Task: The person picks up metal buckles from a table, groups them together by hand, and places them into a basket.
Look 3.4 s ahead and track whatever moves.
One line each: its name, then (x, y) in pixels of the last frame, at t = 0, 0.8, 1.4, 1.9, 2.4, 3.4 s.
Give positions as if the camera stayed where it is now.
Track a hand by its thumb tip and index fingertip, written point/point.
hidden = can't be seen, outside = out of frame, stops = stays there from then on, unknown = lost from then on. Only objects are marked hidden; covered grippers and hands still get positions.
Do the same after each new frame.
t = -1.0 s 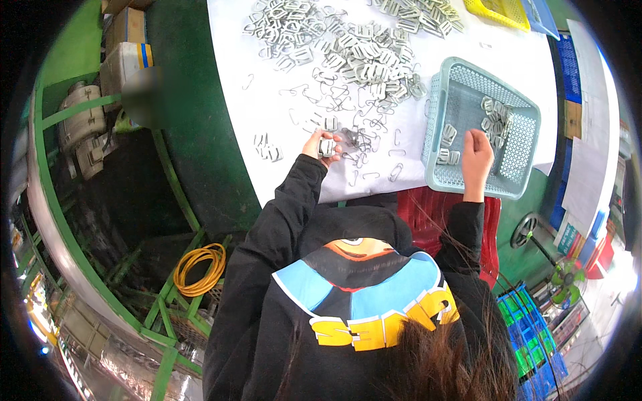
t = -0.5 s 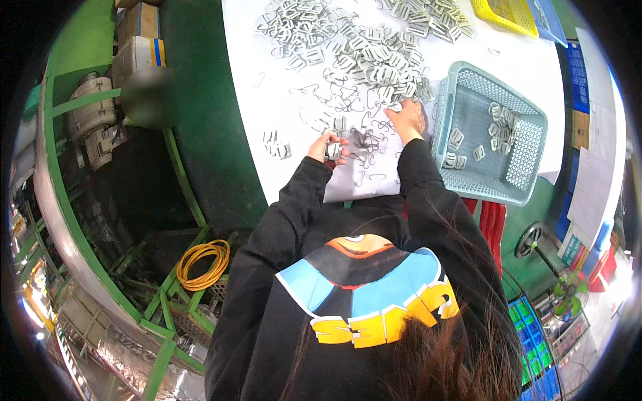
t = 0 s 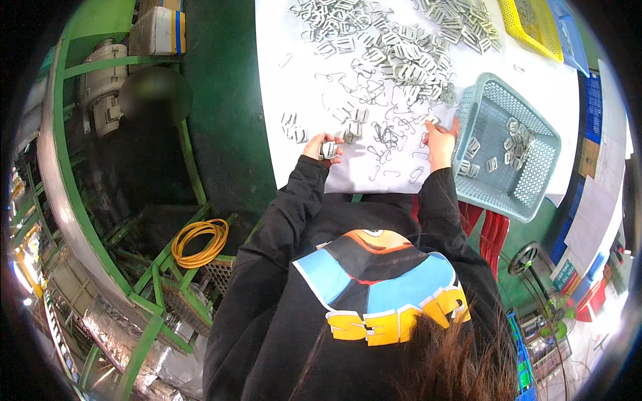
stack of metal buckles: (328, 150) (312, 172) (309, 179) (301, 185) (308, 181) (370, 160)
pile of thin wire clips: (389, 128) (389, 128) (389, 128) (399, 114) (400, 139) (424, 144)
left hand: (319, 133)/(328, 141) (306, 156)/(313, 166) (305, 162)/(311, 173) (295, 170)/(302, 179) (305, 164)/(311, 175) (370, 132)/(381, 145)
right hand: (427, 125)/(453, 120) (422, 131)/(436, 121) (353, 145)/(352, 131) (330, 87)/(318, 75) (399, 147)/(391, 132) (389, 183)/(394, 165)

